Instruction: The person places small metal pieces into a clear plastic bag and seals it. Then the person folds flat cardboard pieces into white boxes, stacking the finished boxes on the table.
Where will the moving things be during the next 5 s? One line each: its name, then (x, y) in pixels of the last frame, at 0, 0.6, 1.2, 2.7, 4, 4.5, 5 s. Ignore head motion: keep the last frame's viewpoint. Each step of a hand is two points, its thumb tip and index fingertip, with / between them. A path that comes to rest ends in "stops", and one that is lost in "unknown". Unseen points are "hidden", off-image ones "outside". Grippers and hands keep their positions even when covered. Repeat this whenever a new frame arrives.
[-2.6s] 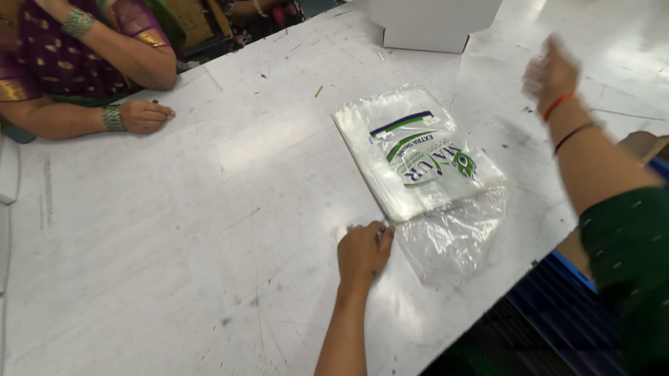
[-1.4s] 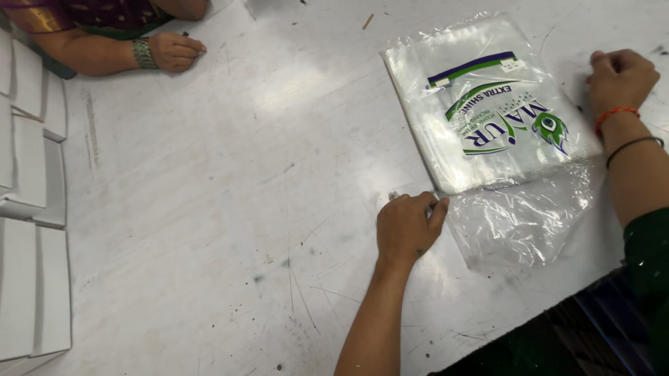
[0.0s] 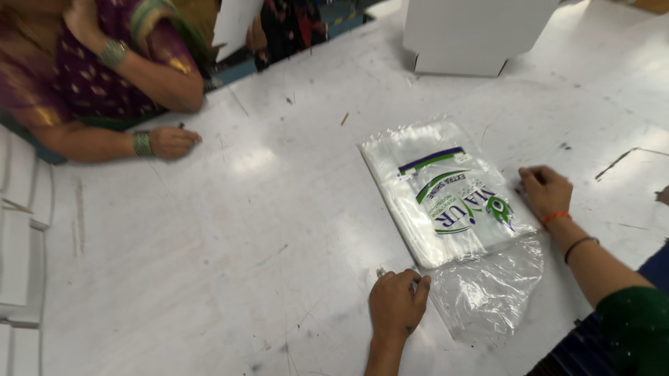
brown and white cardboard box blank: hidden hidden (282, 35) (296, 251) (298, 298) (307, 284) (345, 334)
left hand: (428, 279)/(419, 287) (388, 341)/(381, 346) (320, 316)/(260, 299) (318, 343)/(327, 312) outside/(410, 368) unknown
right hand: (523, 170)/(526, 173) (561, 217)/(553, 213) (508, 234)/(522, 216) (499, 242)/(516, 230) (441, 291)/(444, 275) (443, 310)/(447, 295) (483, 299)/(469, 281)

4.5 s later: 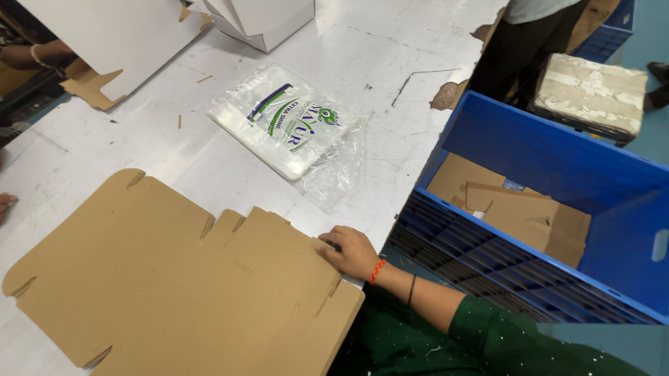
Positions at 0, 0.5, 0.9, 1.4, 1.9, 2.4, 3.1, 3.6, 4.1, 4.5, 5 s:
brown and white cardboard box blank: (188, 287) (229, 312) (226, 300) (213, 326) (223, 327) (242, 322) (230, 300) (232, 292) (245, 288) (238, 286) (244, 286)
right hand: (319, 252)/(321, 239) (342, 230)/(333, 220) (318, 281)/(303, 263) (312, 341)/(291, 321) (297, 362)/(299, 356) (112, 359)/(149, 346) (211, 351)/(211, 337) (233, 344)/(225, 342) (256, 274)/(258, 273) (259, 268)/(261, 267) (296, 218)/(300, 195)

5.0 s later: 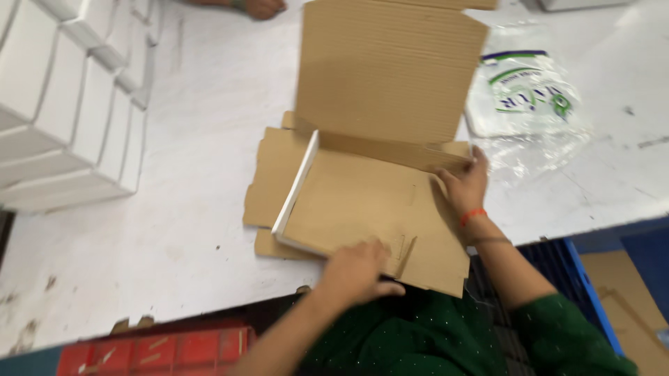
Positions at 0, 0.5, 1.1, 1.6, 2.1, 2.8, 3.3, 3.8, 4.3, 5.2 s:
brown and white cardboard box blank: (371, 178) (358, 172) (306, 167) (323, 179) (364, 162) outside (663, 132) (567, 140) stops
brown and white cardboard box blank: (270, 178) (270, 178) (270, 178) (270, 178) (270, 178) (345, 164) (347, 172) (347, 173) stops
left hand: (392, 275)/(375, 249) (411, 268)/(395, 263) (420, 252)/(397, 230) (420, 244)/(404, 209) (403, 239)/(381, 214) (275, 217)/(244, 206) (278, 236)/(239, 227) (278, 219)/(249, 208) (261, 250)/(254, 225) (369, 230)/(357, 195)
right hand: (439, 168)/(459, 154) (400, 181)/(414, 158) (403, 126)/(387, 127) (392, 160)/(401, 143) (427, 171)/(433, 150) outside outside (452, 173)/(474, 163) (472, 193)/(468, 172) (391, 230)/(386, 203)

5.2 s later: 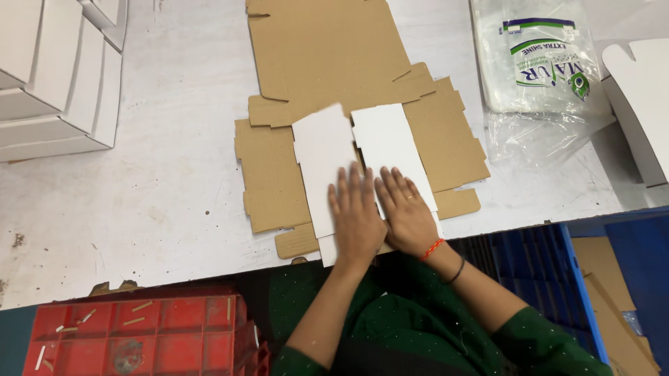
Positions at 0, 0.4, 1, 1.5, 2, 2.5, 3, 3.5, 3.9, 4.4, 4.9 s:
brown and white cardboard box blank: (350, 146) (352, 151) (356, 159) (360, 160) (362, 140) (363, 141) (359, 143) (363, 138) (350, 144) (347, 154) (332, 144)
left hand: (369, 204)/(360, 166) (304, 200)/(303, 192) (304, 225)/(291, 199) (301, 241)/(294, 217) (314, 224)/(311, 187) (323, 175)/(296, 151) (308, 158)/(287, 146) (329, 174)/(309, 143) (422, 242)/(391, 233) (438, 241)/(418, 239) (439, 218)/(410, 180)
right hand: (391, 206)/(390, 177) (377, 250)/(374, 220) (318, 136)/(315, 141) (306, 107)/(311, 118) (314, 165)/(317, 158) (365, 143)/(373, 146) (370, 138)/(374, 143) (436, 119)/(455, 111) (409, 146)/(422, 128) (435, 91)/(423, 92) (380, 119)/(393, 109)

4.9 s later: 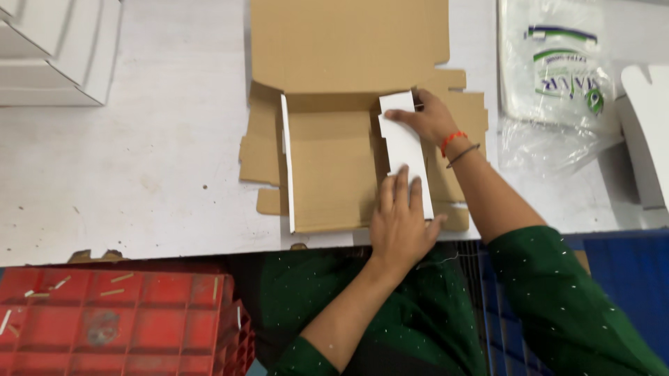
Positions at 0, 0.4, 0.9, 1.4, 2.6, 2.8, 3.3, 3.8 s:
brown and white cardboard box blank: (340, 131) (349, 138) (349, 129) (330, 120) (235, 128) (236, 135) (236, 135) (241, 138)
left hand: (442, 219)/(419, 177) (431, 217)/(417, 175) (413, 200)/(415, 175) (372, 189)/(381, 171) (147, 223)/(153, 202) (143, 232)/(148, 211) (146, 231)/(153, 213) (153, 226)/(161, 208)
right hand: (392, 111)/(405, 103) (406, 125)/(417, 117) (429, 108)/(411, 109) (397, 174)/(392, 180) (285, 184)/(277, 179) (285, 194)/(285, 198) (313, 132)/(303, 127) (299, 130)/(295, 134)

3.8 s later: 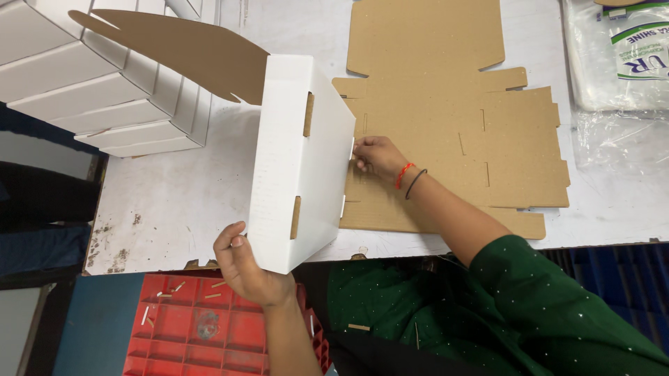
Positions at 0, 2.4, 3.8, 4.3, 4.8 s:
brown and white cardboard box blank: (301, 162) (573, 44) outside outside outside
brown and white cardboard box blank: (434, 120) (434, 120) (434, 120) (434, 120) (450, 87)
left hand: (236, 240)/(242, 226) (470, 136)/(444, 99) (663, 230)/(667, 204) (476, 259)/(475, 243) (414, 217)/(413, 198)
right hand: (356, 148)/(352, 152) outside outside (580, 171)/(596, 156) (475, 180)/(504, 167)

